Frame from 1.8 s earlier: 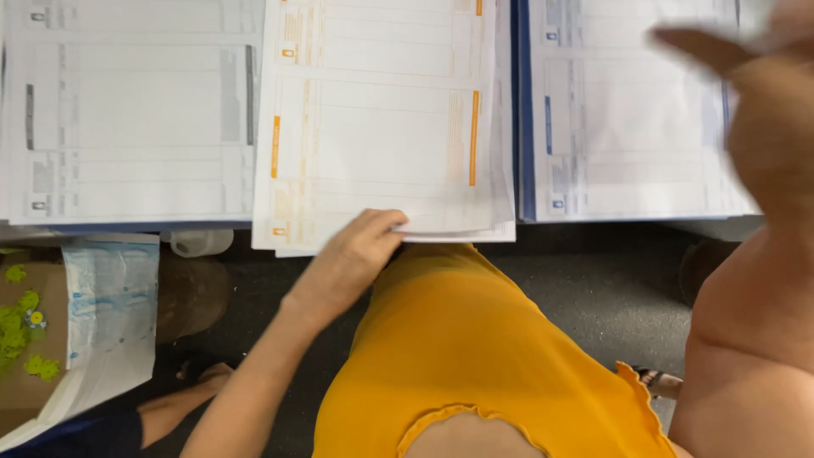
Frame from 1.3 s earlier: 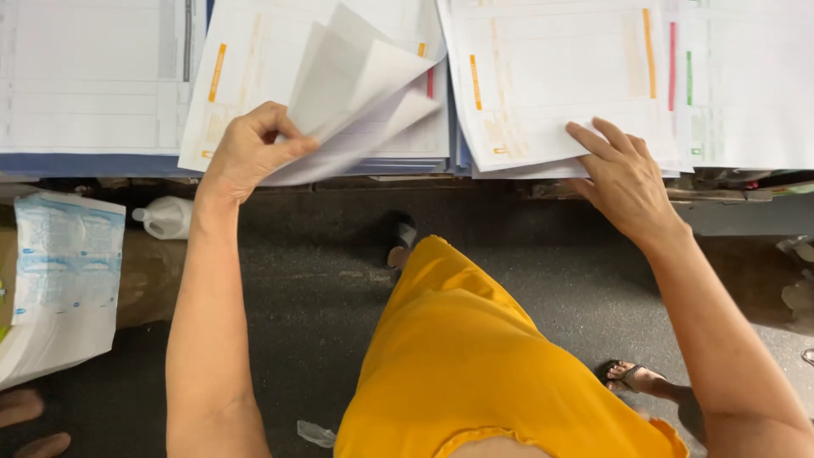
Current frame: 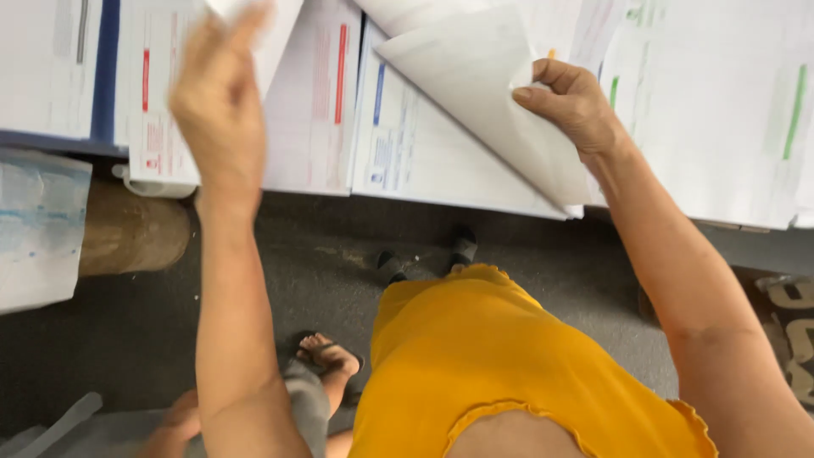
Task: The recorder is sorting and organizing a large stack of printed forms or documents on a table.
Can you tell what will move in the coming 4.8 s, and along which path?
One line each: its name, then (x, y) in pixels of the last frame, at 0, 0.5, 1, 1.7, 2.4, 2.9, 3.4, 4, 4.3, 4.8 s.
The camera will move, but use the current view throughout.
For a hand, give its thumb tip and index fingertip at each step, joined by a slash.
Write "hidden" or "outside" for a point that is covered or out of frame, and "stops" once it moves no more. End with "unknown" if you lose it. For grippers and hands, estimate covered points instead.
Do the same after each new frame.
set of printed forms: (490, 89) outside (744, 103) outside (672, 76) (751, 23) outside outside outside outside
set of printed forms: (261, 32) (427, 91) (407, 47) outside hidden hidden hidden hidden hidden hidden
left hand: (245, 58)/(262, 18) (441, 206)/(447, 199) (416, 175)/(398, 180) (526, 119)/(585, 92) (636, 160)/(626, 147) outside outside outside outside (713, 29)/outside
right hand: (517, 92)/(522, 95) outside (672, 218)/(674, 208) outside (764, 56)/(722, 42) unknown

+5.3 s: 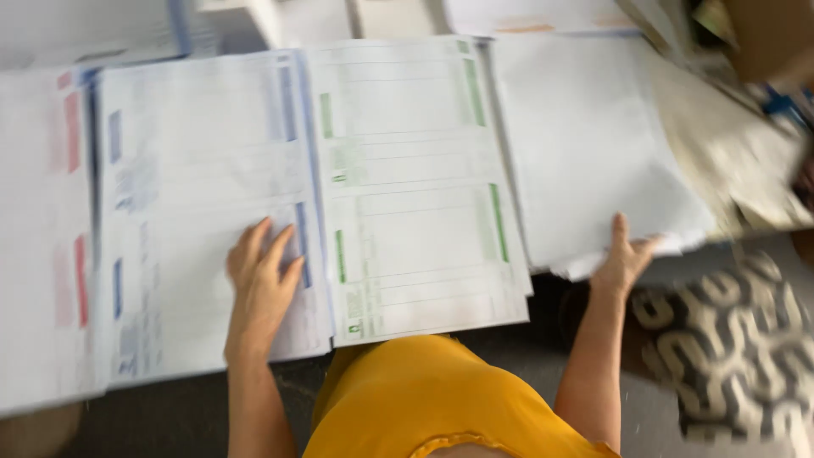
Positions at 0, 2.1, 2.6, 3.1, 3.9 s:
left hand: (301, 261)/(290, 231) outside outside outside outside

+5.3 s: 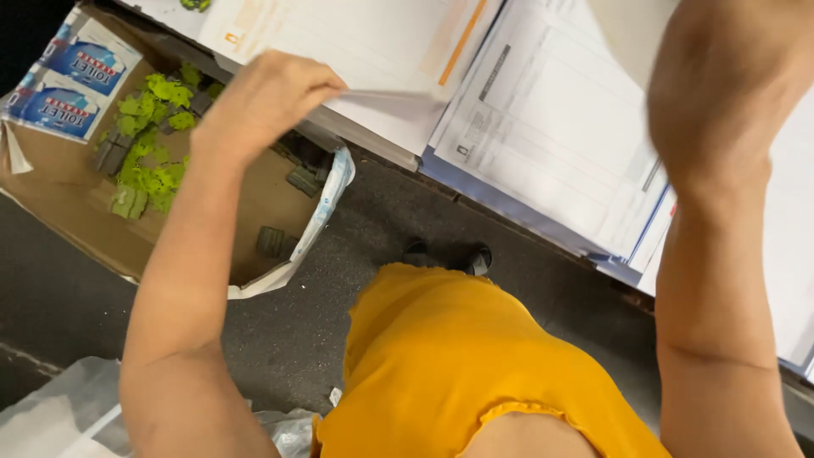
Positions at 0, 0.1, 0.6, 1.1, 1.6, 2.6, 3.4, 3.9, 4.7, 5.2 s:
set of orange-topped forms: (636, 32) (641, 45) (650, 136) (586, 146) outside outside outside outside outside outside
set of orange-topped forms: (362, 38) (363, 32) outside (522, 30) (665, 171) outside outside outside outside outside
left hand: (336, 97)/(341, 88) (331, 83)/(333, 74) (299, 0)/outside (477, 93)/(519, 75) (619, 263)/(631, 257) outside outside outside outside outside
right hand: outside (585, 100)/(579, 97) (563, 220)/(567, 210) (606, 202)/(608, 210) outside outside outside outside outside outside

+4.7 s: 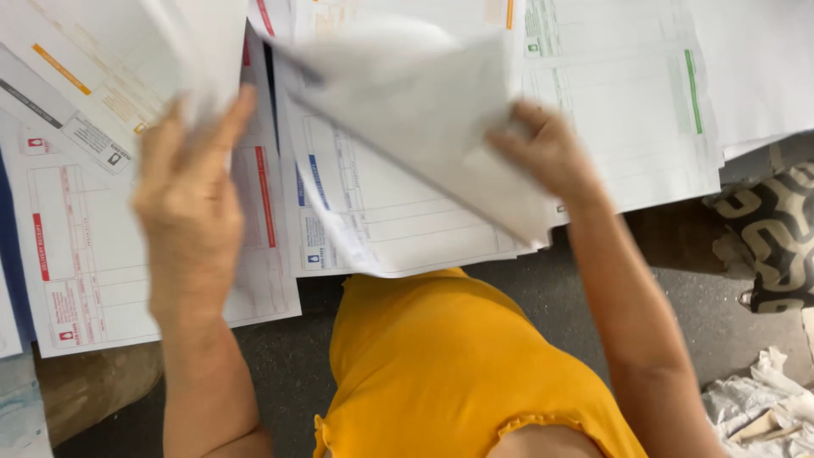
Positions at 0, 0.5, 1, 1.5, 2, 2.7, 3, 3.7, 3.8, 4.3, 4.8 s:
set of orange-topped forms: (407, 114) (738, 39) (578, 76) (572, 90) (578, 86) (589, 79) (567, 44) outside outside outside outside
set of orange-topped forms: (140, 64) (383, 116) (293, 101) (388, 110) (530, 111) hidden hidden hidden hidden hidden hidden
left hand: (216, 142)/(249, 103) (419, 243)/(429, 223) (261, 184)/(254, 187) (437, 132)/(455, 92) (555, 226)/(564, 212) (562, 189)/(533, 195) (613, 128)/(621, 102) outside outside outside outside
right hand: (490, 138)/(493, 117) (662, 117)/(657, 129) (573, 218)/(591, 193) (585, 180)/(599, 189) unknown

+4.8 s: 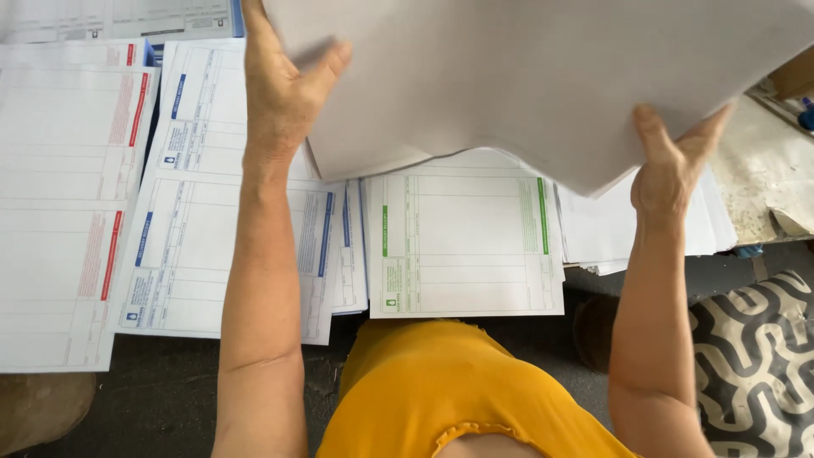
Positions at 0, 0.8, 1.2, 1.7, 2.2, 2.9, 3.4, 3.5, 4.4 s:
set of orange-topped forms: (509, 76) (615, 145) (599, 172) (599, 172) (595, 140) (596, 148) (597, 144) (601, 146) (595, 135)
blue printed form: (235, 191) (235, 191) (225, 209) (229, 204) (217, 185) stops
left hand: (340, 44)/outside (416, 246)/(414, 200) (264, 273)/(240, 236) (267, 251)/(240, 222) (266, 241)/(239, 215) (264, 240)/(237, 215) (265, 238)/(238, 212) (265, 237)/(237, 211) (259, 232)/(232, 208)
right hand: (650, 105)/(701, 75) (644, 227)/(666, 221) (540, 207)/(568, 171) (493, 194)/(516, 162) (521, 190)/(542, 150) (528, 194)/(526, 160) (604, 185)/(642, 166) (635, 224)/(676, 224) (598, 228)/(642, 233)

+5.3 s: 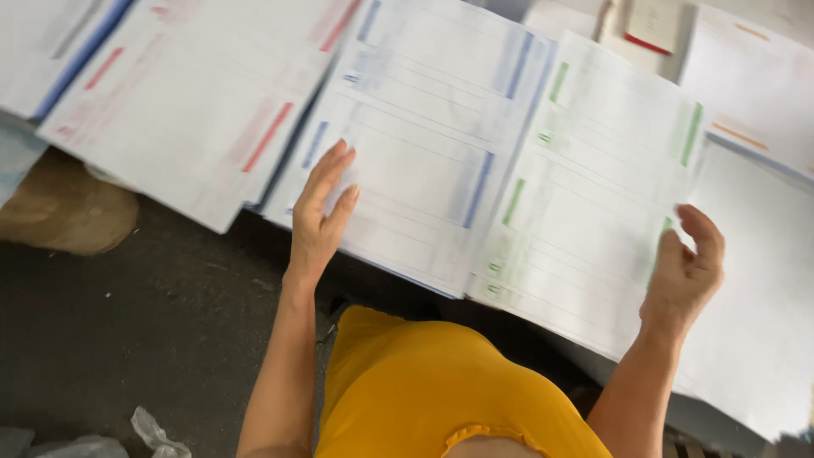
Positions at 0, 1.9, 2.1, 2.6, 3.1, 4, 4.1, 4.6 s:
orange printed form sheets: hidden outside outside outside outside outside outside (19, 70)
left hand: (356, 188)/(352, 155) outside outside outside outside outside outside outside
right hand: (673, 235)/(686, 211) outside outside outside outside outside outside outside/(0, 168)

